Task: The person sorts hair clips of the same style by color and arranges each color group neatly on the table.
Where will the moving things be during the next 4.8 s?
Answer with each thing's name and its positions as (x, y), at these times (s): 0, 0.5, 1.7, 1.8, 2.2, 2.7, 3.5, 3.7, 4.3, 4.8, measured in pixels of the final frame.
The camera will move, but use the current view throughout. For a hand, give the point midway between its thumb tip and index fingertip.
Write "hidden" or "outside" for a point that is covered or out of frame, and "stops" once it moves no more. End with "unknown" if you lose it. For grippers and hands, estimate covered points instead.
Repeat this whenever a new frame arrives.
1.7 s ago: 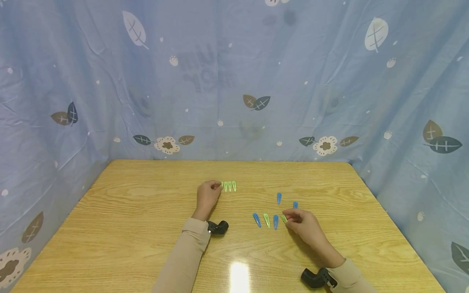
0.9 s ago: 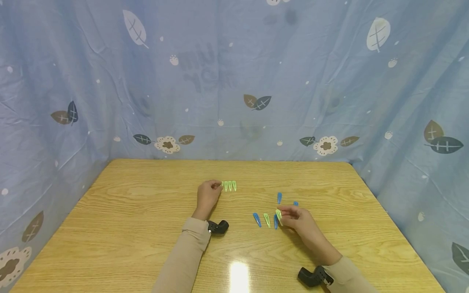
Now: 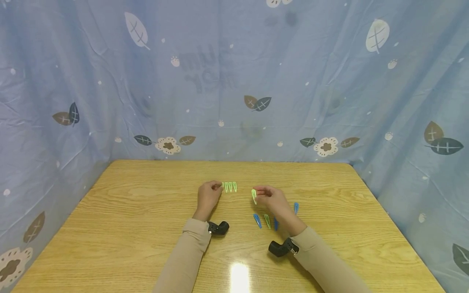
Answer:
light green hair clip: (254, 196) (243, 187) stops
right hand: (255, 195) (245, 184) (242, 184) (242, 185) (243, 185) (252, 191) (268, 211) (269, 214) (270, 218) (269, 219)

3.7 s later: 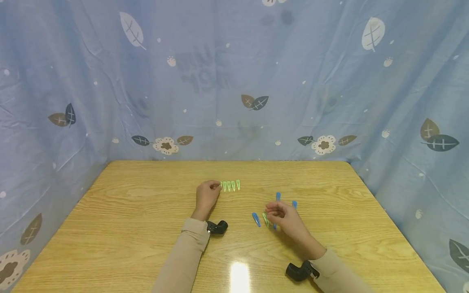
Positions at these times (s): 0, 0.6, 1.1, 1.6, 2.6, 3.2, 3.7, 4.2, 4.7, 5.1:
light green hair clip: (265, 219) (265, 219) (266, 218) (264, 217) (264, 215) (265, 210) (262, 202) (251, 190) (245, 185) (243, 185)
right hand: (267, 213) (269, 217) (267, 218) (267, 219) (267, 216) (268, 212) (264, 202) (253, 189) (246, 183) (245, 183)

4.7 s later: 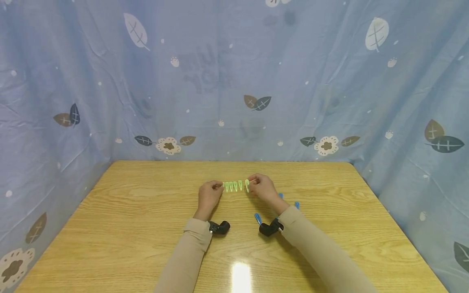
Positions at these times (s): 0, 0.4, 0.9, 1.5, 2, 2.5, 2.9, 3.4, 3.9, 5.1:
left hand: (224, 187) (224, 186) (224, 187) (224, 186) (224, 186) (226, 185) (244, 196) (260, 214) (262, 217) (258, 217)
right hand: (249, 184) (248, 184) (246, 184) (248, 185) (254, 188) (266, 199) (278, 209) (286, 219) (282, 223) (280, 225)

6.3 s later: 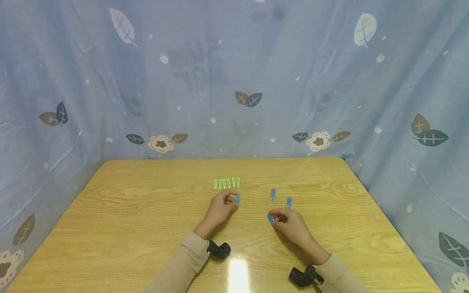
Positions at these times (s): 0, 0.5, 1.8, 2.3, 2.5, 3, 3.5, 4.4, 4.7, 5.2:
blue hair clip: (237, 199) (218, 190) stops
blue hair clip: (270, 218) (271, 218) (271, 217) (271, 217) (269, 216) (258, 211) (237, 202) (221, 194) stops
left hand: (239, 200) (219, 191) (216, 193) stops
right hand: (273, 221) (273, 221) (273, 220) (273, 218) (271, 217) (259, 211) (238, 202) (222, 194) stops

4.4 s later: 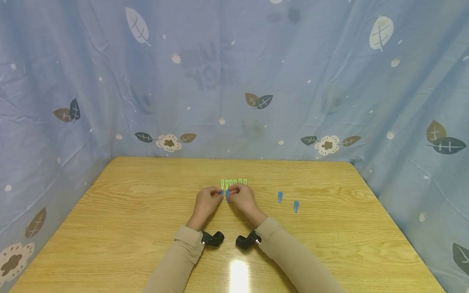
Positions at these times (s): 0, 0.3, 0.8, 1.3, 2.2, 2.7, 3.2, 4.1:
right hand: (229, 195) (229, 196) (229, 196) (236, 196) (280, 197) (300, 199) (301, 202) (299, 206)

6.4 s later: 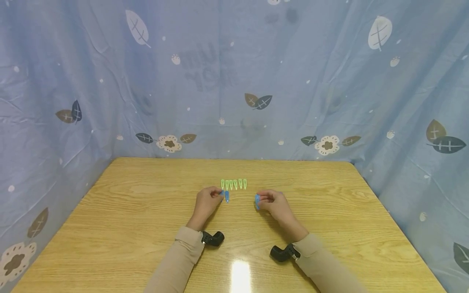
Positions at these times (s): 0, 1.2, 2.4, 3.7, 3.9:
blue hair clip: (258, 201) (232, 193) stops
right hand: (259, 200) (233, 193) (235, 195) (280, 190) (284, 191)

